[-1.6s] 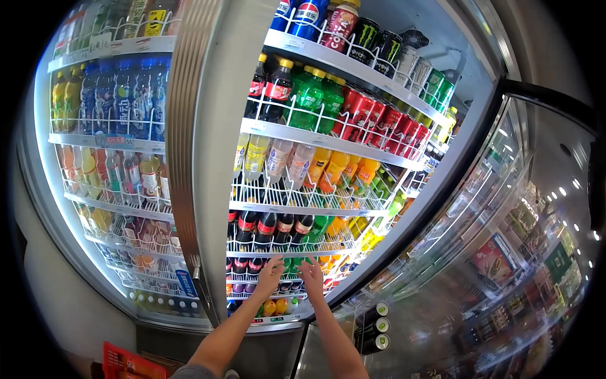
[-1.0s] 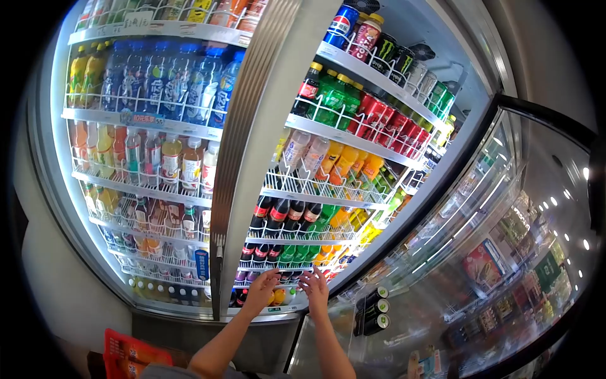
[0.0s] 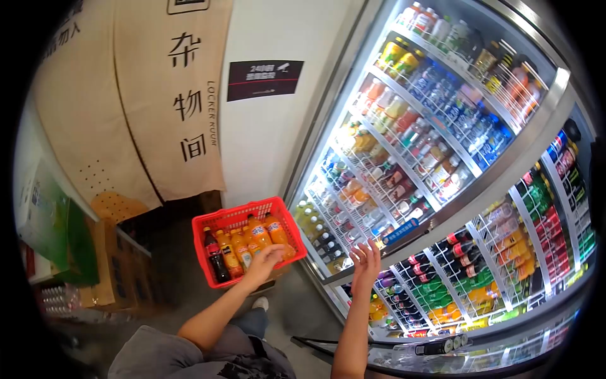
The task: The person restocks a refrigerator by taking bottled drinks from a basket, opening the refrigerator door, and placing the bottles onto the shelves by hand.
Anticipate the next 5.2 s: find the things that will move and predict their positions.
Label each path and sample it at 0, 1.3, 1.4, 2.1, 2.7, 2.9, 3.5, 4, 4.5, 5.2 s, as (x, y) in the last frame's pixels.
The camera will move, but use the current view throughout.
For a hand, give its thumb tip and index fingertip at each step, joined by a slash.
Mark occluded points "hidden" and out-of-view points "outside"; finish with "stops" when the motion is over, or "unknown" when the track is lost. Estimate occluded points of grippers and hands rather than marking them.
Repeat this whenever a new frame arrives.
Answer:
orange Fanta bottle: (259, 235) (259, 235) (259, 235) (262, 237) (260, 237) (257, 235) (280, 214) (326, 241) (388, 263) (407, 248)
glass refrigerator door: (464, 355) (464, 355) (464, 355) (464, 355) (464, 355) (464, 355) (464, 355) (464, 355) (464, 355) (516, 253)
left hand: (279, 255)/(284, 248) (217, 214)/(220, 211) (224, 217)/(227, 213) (257, 245)/(252, 242) (260, 237)/(254, 239) (258, 235)/(249, 234) (283, 214)/(277, 209) (328, 244)/(327, 234) (387, 269)/(389, 256) (407, 255)/(408, 243)
right hand: (370, 251)/(370, 241) (282, 193)/(276, 191) (282, 196)/(276, 194) (264, 234)/(266, 228) (264, 236)/(265, 232) (263, 234)/(263, 229) (284, 221)/(286, 210) (325, 250)/(334, 240) (388, 271)/(399, 262) (424, 243)/(428, 245)

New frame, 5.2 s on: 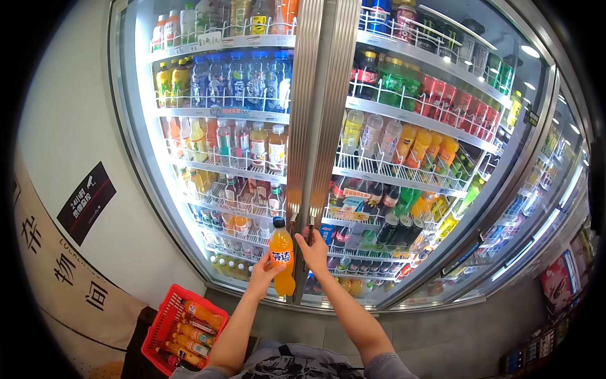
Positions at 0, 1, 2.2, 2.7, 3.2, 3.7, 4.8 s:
orange Fanta bottle: (281, 258) (240, 282) outside outside (400, 355) (401, 262) (435, 214)
glass refrigerator door: (405, 171) (404, 180) (446, 284) (543, 252) stops
left hand: (284, 266)/(279, 251) (244, 291)/(246, 274) outside outside (393, 352)/(396, 333) (397, 265)/(395, 251) (431, 222)/(432, 208)
right hand: (297, 236)/(307, 231) (291, 232)/(303, 247) outside outside (401, 352)/(406, 342) (402, 265)/(404, 257) (433, 223)/(443, 216)

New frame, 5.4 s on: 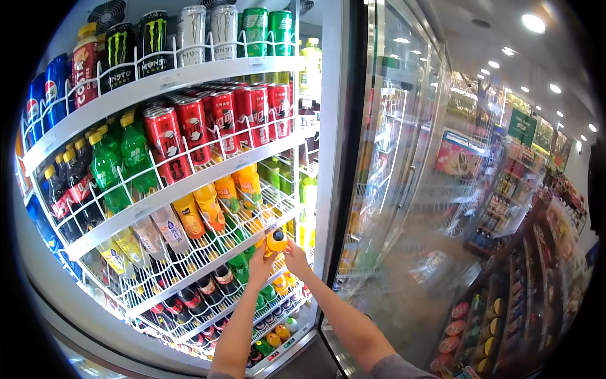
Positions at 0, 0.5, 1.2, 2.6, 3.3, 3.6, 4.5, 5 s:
orange Fanta bottle: (276, 244) (274, 245) (269, 248) (264, 274) (264, 274) (264, 274) hidden hidden
left hand: (275, 254)/(265, 239) (272, 253)/(265, 242) (267, 258)/(256, 244) outside unknown
right hand: (287, 252)/(284, 235) (279, 255)/(279, 237) (279, 261)/(284, 238) (303, 372)/(295, 357) outside unknown

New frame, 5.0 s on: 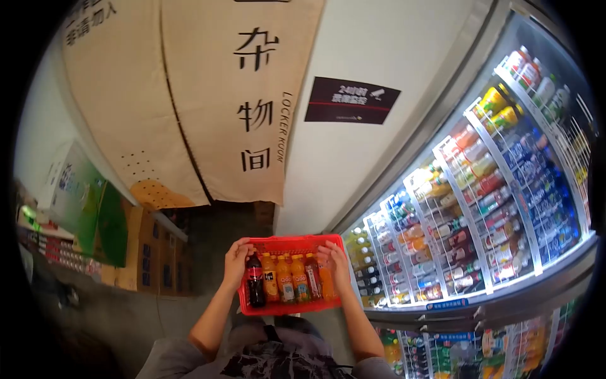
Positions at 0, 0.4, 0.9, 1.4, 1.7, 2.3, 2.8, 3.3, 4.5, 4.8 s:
orange Fanta bottle: (327, 277) (327, 277) (327, 277) (326, 271) (326, 272) (323, 275) (320, 274) (320, 273) (423, 333) (418, 335)
glass refrigerator door: (464, 354) (464, 354) (464, 354) (464, 354) (464, 354) (464, 354) (464, 354) (464, 354) (464, 354) (521, 364)
left hand: (245, 246)/(249, 240) (238, 270)/(240, 264) (294, 267)/(297, 264) (316, 275)/(316, 271) (321, 274)/(321, 272) (319, 275)/(318, 277) (322, 275)/(320, 276) (321, 281)/(318, 268) (425, 352)/(432, 338) (419, 355)/(427, 340)
right hand: (334, 250)/(327, 243) (332, 259)/(326, 252) (339, 268)/(340, 261) (332, 272)/(335, 267) (330, 273)/(334, 267) (329, 279)/(332, 270) (325, 283)/(333, 272) (319, 293)/(336, 272) (464, 336)/(468, 338) (470, 327)/(468, 332)

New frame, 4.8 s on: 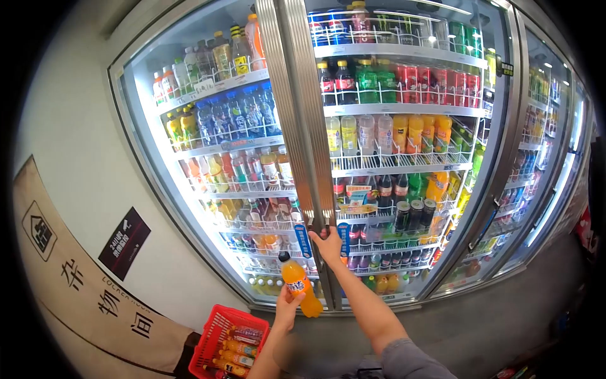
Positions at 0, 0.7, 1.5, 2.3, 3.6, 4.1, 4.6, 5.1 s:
orange Fanta bottle: (298, 284) (275, 318) (321, 344) (404, 339) (449, 231) (449, 197) (455, 174) (457, 180)
glass refrigerator door: (402, 161) (407, 163) (444, 211) (565, 174) stops
left hand: (303, 294)/(296, 282) (278, 327)/(274, 313) (319, 356)/(322, 333) (398, 350)/(405, 328) (446, 238)/(445, 227) (448, 207)/(443, 190) (451, 181)/(449, 170) (453, 187)/(451, 176)
right hand: (311, 233)/(324, 232) (315, 241)/(325, 245) (380, 349)/(389, 342) (438, 363)/(448, 358) (450, 239)/(460, 229) (453, 206)/(458, 195) (460, 186)/(465, 175) (458, 189)/(464, 181)

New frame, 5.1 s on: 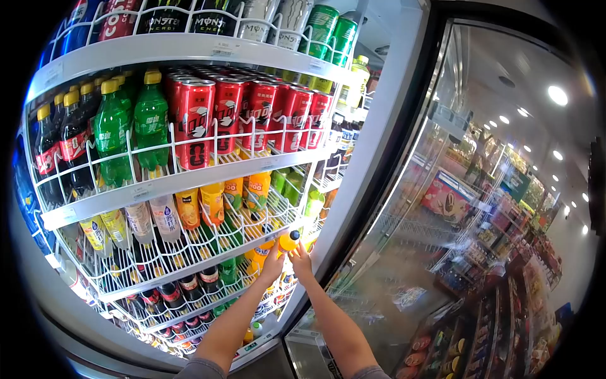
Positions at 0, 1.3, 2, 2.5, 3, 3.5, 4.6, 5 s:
orange Fanta bottle: (288, 243) (276, 253) (276, 253) (276, 253) (276, 253) hidden hidden hidden
left hand: (285, 255)/(278, 238) (271, 310)/(270, 295) outside unknown
right hand: (292, 254)/(298, 239) (289, 300)/(294, 285) outside/(321, 368) outside unknown

